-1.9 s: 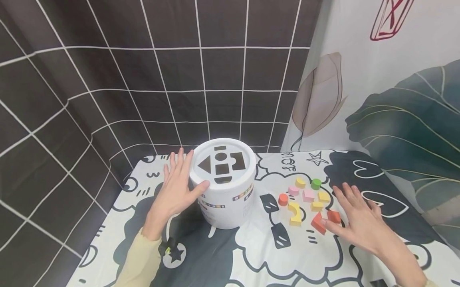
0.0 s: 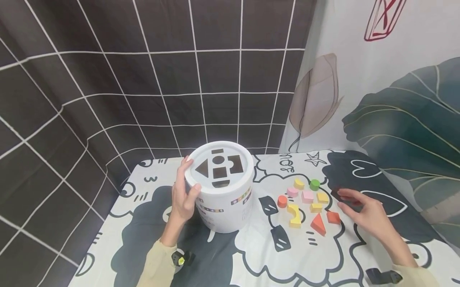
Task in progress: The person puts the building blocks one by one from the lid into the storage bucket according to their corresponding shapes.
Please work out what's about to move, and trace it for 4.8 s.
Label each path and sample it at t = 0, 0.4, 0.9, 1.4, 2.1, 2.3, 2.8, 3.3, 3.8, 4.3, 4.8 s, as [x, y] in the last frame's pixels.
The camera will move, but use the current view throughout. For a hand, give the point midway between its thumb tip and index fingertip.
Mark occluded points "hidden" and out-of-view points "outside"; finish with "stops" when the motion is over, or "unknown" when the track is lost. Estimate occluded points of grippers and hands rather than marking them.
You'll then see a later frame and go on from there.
right hand: [344, 201] [345, 202] [350, 199] [347, 199] [345, 197] [345, 196] [343, 196] [344, 195] [343, 194] [344, 193] [343, 189]

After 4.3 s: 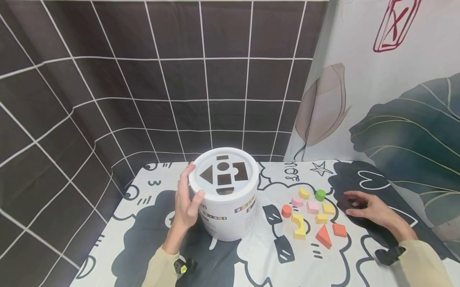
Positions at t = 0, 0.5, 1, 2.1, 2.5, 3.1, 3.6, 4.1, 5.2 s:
dark purple triangular block: [344, 203] [342, 197] [338, 192] [323, 180] [315, 176] [300, 173] [279, 167] [254, 164] [216, 167]
right hand: [350, 204] [349, 200] [344, 191] [330, 181] [322, 177] [307, 172] [285, 167] [261, 164] [222, 167]

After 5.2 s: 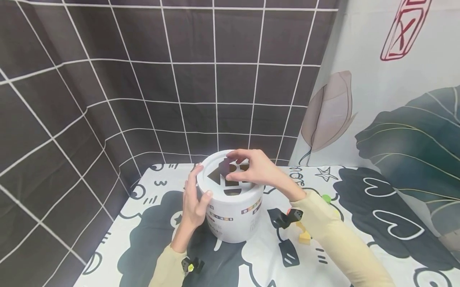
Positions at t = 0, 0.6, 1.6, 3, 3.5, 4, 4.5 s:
dark purple triangular block: [224, 167] [216, 171] hidden hidden hidden hidden hidden
right hand: [230, 169] [220, 171] [266, 158] [352, 203] [359, 218] [355, 228] [352, 230]

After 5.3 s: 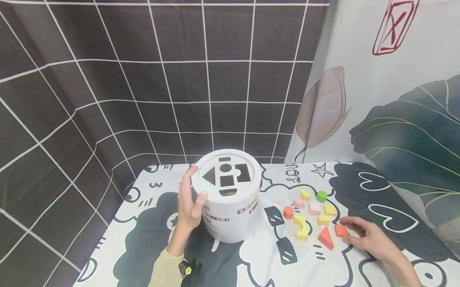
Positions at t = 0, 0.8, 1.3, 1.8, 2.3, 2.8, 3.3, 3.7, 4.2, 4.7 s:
orange-red square block: [341, 231] [342, 231] [345, 225] [341, 211] [332, 197] [317, 186] [300, 179] [283, 172] [265, 170] [246, 172]
right hand: [345, 231] [346, 233] [349, 227] [345, 214] [335, 200] [321, 189] [304, 181] [286, 174] [268, 171] [251, 173]

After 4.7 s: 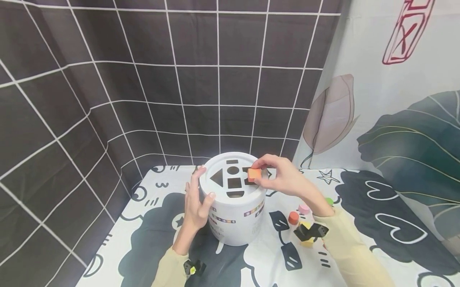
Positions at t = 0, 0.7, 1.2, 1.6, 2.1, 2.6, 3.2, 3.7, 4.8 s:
orange-red square block: [254, 175] [237, 178] [234, 181] [234, 181] [235, 182] hidden hidden hidden hidden
right hand: [259, 176] [239, 179] [236, 182] [236, 183] [236, 184] [256, 172] [308, 180] [331, 195] [352, 216]

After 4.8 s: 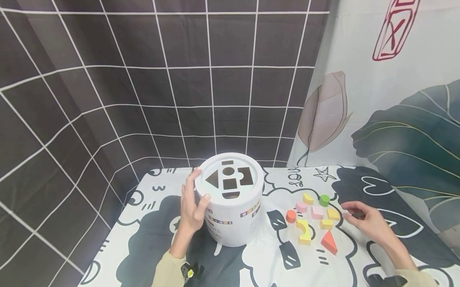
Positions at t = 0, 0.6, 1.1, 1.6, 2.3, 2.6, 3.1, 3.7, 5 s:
yellow square block: [333, 214] [333, 214] [333, 214] [333, 214] [333, 214] [334, 214] [337, 209] [330, 201] [307, 182]
right hand: [348, 212] [346, 216] [345, 217] [343, 217] [342, 216] [342, 216] [345, 212] [339, 205] [316, 184]

